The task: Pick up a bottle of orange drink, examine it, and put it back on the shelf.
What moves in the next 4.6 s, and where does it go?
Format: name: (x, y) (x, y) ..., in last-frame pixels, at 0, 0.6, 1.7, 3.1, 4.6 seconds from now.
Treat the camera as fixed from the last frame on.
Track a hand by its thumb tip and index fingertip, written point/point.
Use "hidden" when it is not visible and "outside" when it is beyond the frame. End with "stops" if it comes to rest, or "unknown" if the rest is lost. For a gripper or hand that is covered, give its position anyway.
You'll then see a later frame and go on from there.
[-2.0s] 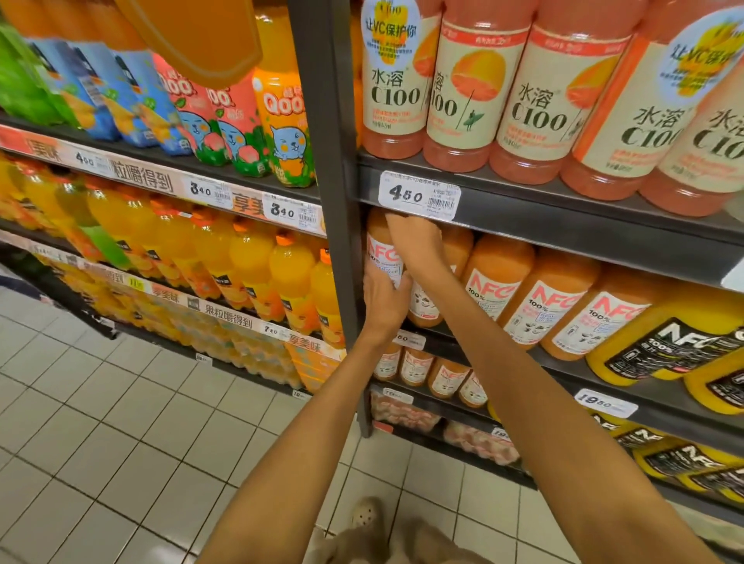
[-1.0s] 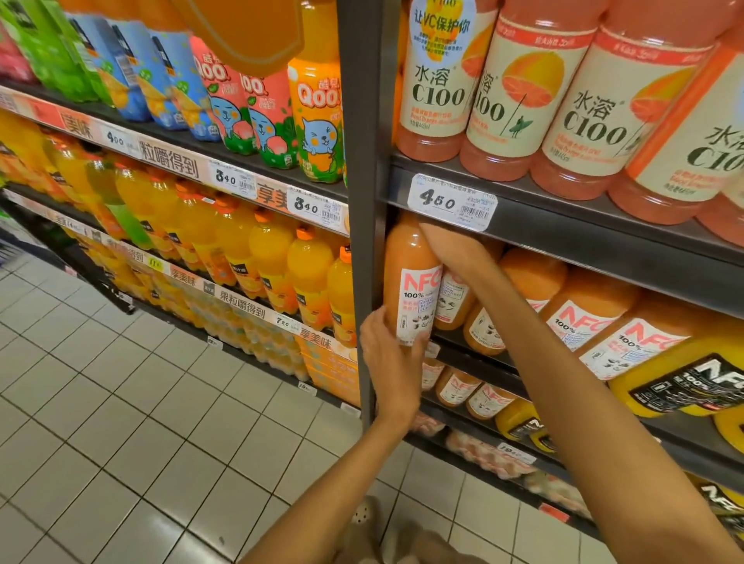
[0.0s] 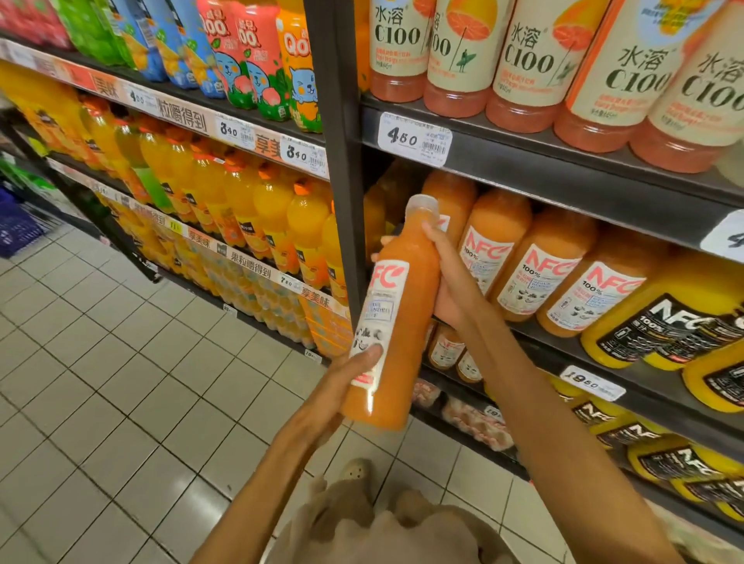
orange NFC juice bottle with white label: (395, 320) (386, 334) (386, 359) (400, 344) (389, 342)
left hand: (386, 362)/(394, 344) (347, 325)/(391, 338) (360, 348)/(416, 405) (362, 328)/(408, 336) (370, 334)/(392, 354)
right hand: (420, 225)/(402, 233) (421, 223)/(401, 228) (439, 230)/(406, 245) (472, 214)/(451, 225) (376, 224)/(380, 216)

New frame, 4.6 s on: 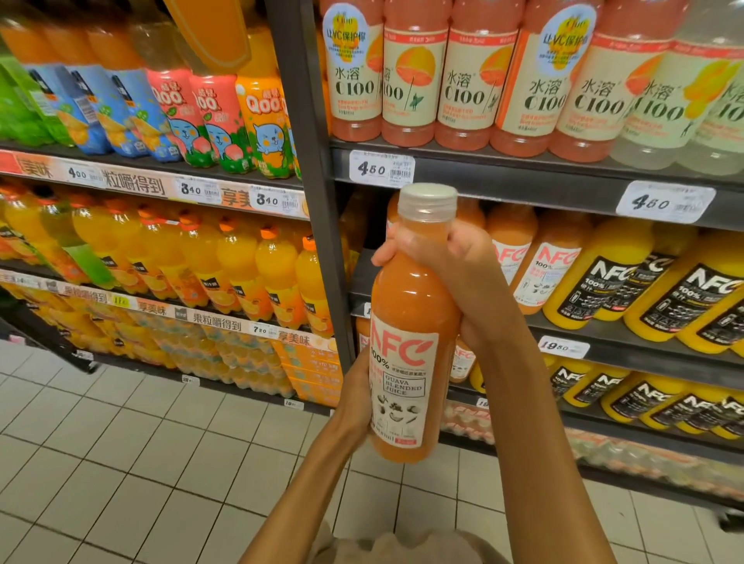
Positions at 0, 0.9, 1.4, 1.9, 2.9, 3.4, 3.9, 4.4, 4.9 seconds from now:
orange NFC juice bottle with white label: (412, 343) (420, 351) (429, 338) (426, 349) (423, 356) (425, 370) (420, 383) (416, 368) (421, 352)
left hand: (382, 346)/(409, 358) (384, 340)/(421, 341) (382, 336)/(420, 337) (396, 341)/(440, 353) (399, 343)/(433, 346) (405, 348)/(445, 348) (394, 359)/(436, 365) (395, 357)/(432, 368) (383, 365)/(417, 360)
right hand: (393, 238)/(388, 233) (450, 222)/(446, 239) (462, 222)/(435, 234) (460, 213)/(422, 232) (441, 226)/(423, 244) (421, 280)/(413, 297) (434, 338)/(434, 347) (429, 254)/(416, 271) (442, 218)/(430, 235)

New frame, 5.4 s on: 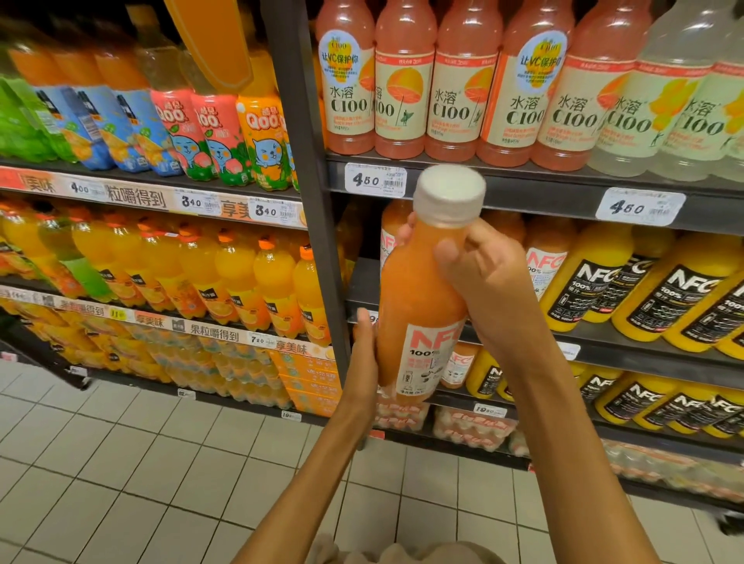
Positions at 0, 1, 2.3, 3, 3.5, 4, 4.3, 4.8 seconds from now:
orange NFC juice bottle with white label: (423, 308) (424, 335) (423, 351) (421, 350) (420, 348) (415, 358) (411, 357) (424, 384)
left hand: (369, 308)/(418, 309) (378, 322)/(419, 335) (391, 342)/(427, 350) unknown
right hand: (428, 236)/(408, 213) (424, 247)/(414, 248) (450, 220)/(410, 240) unknown

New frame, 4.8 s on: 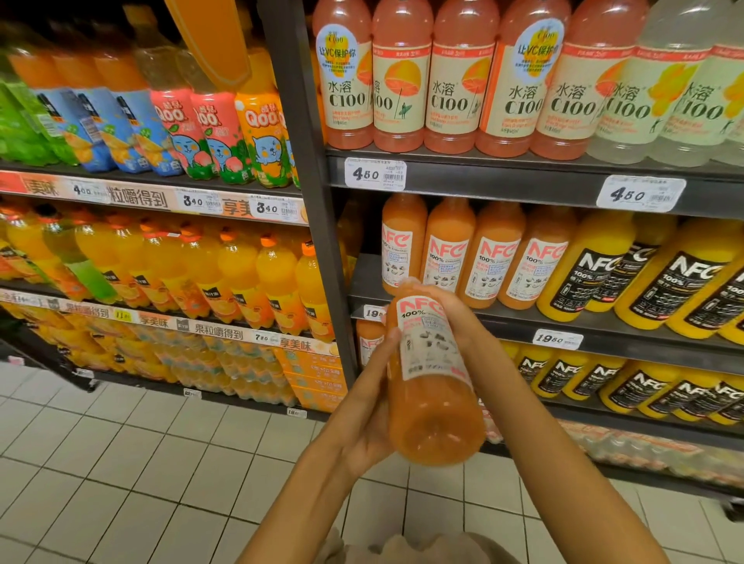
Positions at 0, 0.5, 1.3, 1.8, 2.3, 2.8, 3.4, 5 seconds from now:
orange NFC juice bottle with white label: (428, 374) (425, 374) (420, 333) (436, 320) (401, 299) (376, 273) (363, 256) (361, 252)
left hand: (404, 337)/(436, 349) (401, 343)/(430, 352) (417, 341)/(424, 328) (449, 373)/(415, 309) (414, 332)/(372, 292) (392, 305)/(355, 301) (386, 282)/(363, 288) (370, 278)/(350, 278)
right hand: (407, 286)/(400, 292) (416, 308)/(414, 317) (422, 230)/(411, 225) (426, 294)/(420, 276) (402, 294)/(392, 268) (376, 257)/(367, 240) (344, 229)/(349, 193) unknown

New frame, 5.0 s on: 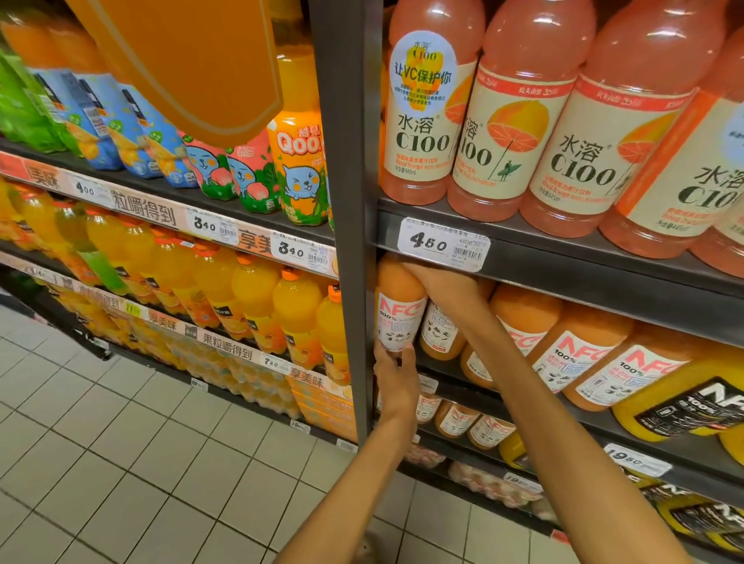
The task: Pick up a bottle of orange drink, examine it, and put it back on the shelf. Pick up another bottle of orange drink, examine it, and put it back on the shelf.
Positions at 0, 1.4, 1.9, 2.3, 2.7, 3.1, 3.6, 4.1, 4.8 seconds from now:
orange NFC juice bottle with white label: (446, 320) (446, 329) (445, 371) (478, 456) (524, 552) (528, 563) outside outside outside
left hand: (405, 342)/(381, 332) (446, 378)/(415, 338) (451, 441)/(420, 381) (464, 523)/(451, 460) outside/(496, 497) unknown

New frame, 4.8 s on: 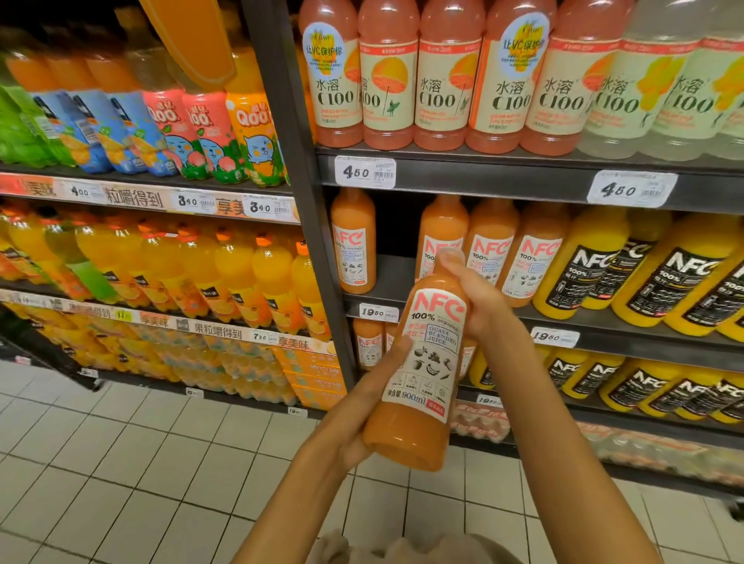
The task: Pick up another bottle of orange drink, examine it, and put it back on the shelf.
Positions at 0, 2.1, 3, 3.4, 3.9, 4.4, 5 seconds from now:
orange NFC juice bottle with white label: (425, 358) (430, 318) (433, 335) (441, 337) (434, 331) (439, 323) (432, 347)
left hand: (414, 341)/(435, 357) (382, 322)/(414, 325) (397, 331)/(429, 338) (400, 320)/(446, 339) (407, 313)/(454, 334) (410, 312)/(440, 323) (421, 329)/(446, 337)
right hand: (434, 256)/(433, 273) (414, 268)/(419, 229) (448, 215)/(445, 225) (459, 209)/(428, 218) (460, 202)/(435, 212) (473, 201)/(454, 224) (452, 226)/(442, 244)

